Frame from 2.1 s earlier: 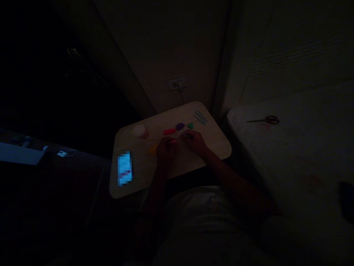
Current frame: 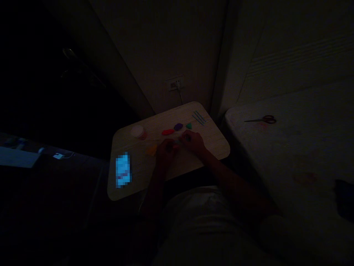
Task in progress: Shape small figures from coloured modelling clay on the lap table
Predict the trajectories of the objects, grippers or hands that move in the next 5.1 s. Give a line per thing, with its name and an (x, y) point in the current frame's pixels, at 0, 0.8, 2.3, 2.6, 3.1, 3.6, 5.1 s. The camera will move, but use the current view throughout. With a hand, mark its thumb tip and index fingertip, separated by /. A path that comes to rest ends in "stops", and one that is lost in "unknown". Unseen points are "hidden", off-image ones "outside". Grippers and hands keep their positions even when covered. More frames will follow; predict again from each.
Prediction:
right hand: (180, 137)/(182, 139) (180, 138)/(182, 139) (177, 141)/(180, 138) (178, 142)/(180, 138) (179, 141)/(181, 137) (187, 138)/(184, 138) (181, 148)/(181, 149)

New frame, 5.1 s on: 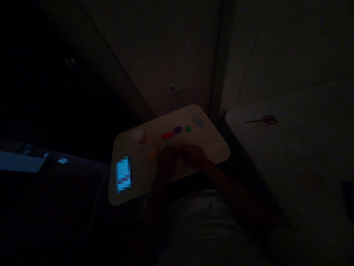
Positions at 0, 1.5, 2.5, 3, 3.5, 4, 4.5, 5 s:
right hand: (181, 152)/(181, 152) (183, 145)/(185, 147) (183, 146)/(185, 147) (184, 146)/(185, 147) (183, 145)/(185, 148) (188, 142)/(188, 144) (187, 142)/(186, 146) (180, 148)/(182, 149)

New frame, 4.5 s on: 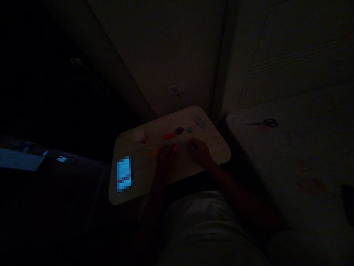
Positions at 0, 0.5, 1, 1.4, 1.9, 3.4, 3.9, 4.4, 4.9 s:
light blue sculpting tool: (185, 143) (183, 147) (179, 144) (180, 145) (181, 149) (180, 146) (178, 145) stops
left hand: (176, 149)/(176, 146) (179, 153)/(177, 149) (179, 153)/(176, 151) (180, 153)/(179, 152) (183, 155)/(182, 152) (178, 151)/(177, 152) stops
right hand: (188, 143)/(187, 147) (182, 149)/(183, 149) (178, 144)/(184, 147) (178, 142)/(187, 145) (179, 145)/(184, 148) (178, 141)/(186, 145) (177, 142)/(184, 145) (176, 145)/(183, 147) (176, 146)/(182, 147)

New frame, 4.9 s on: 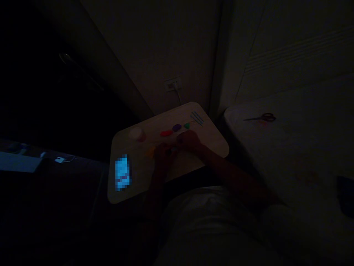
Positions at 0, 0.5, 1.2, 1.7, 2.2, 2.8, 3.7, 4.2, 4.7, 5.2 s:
right hand: (174, 143)/(180, 144) (173, 143)/(179, 144) (175, 135)/(182, 142) (175, 143)/(180, 144) (176, 142)/(180, 143) (176, 141)/(181, 143) (176, 141)/(181, 143) (176, 142)/(182, 144) (177, 138)/(182, 143) (176, 138)/(181, 143)

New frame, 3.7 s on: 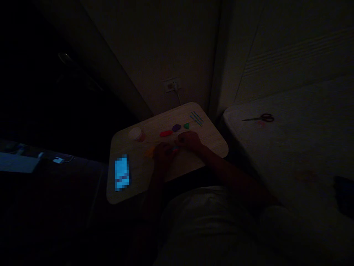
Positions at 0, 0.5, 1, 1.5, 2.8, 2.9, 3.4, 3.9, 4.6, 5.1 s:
right hand: (176, 141)/(181, 143) (176, 142)/(181, 144) (176, 138)/(182, 143) (176, 138)/(181, 143) (176, 140)/(181, 143) (175, 139)/(180, 142) (176, 141)/(180, 143) (176, 141)/(180, 143) (177, 134)/(182, 141) (177, 137)/(181, 142)

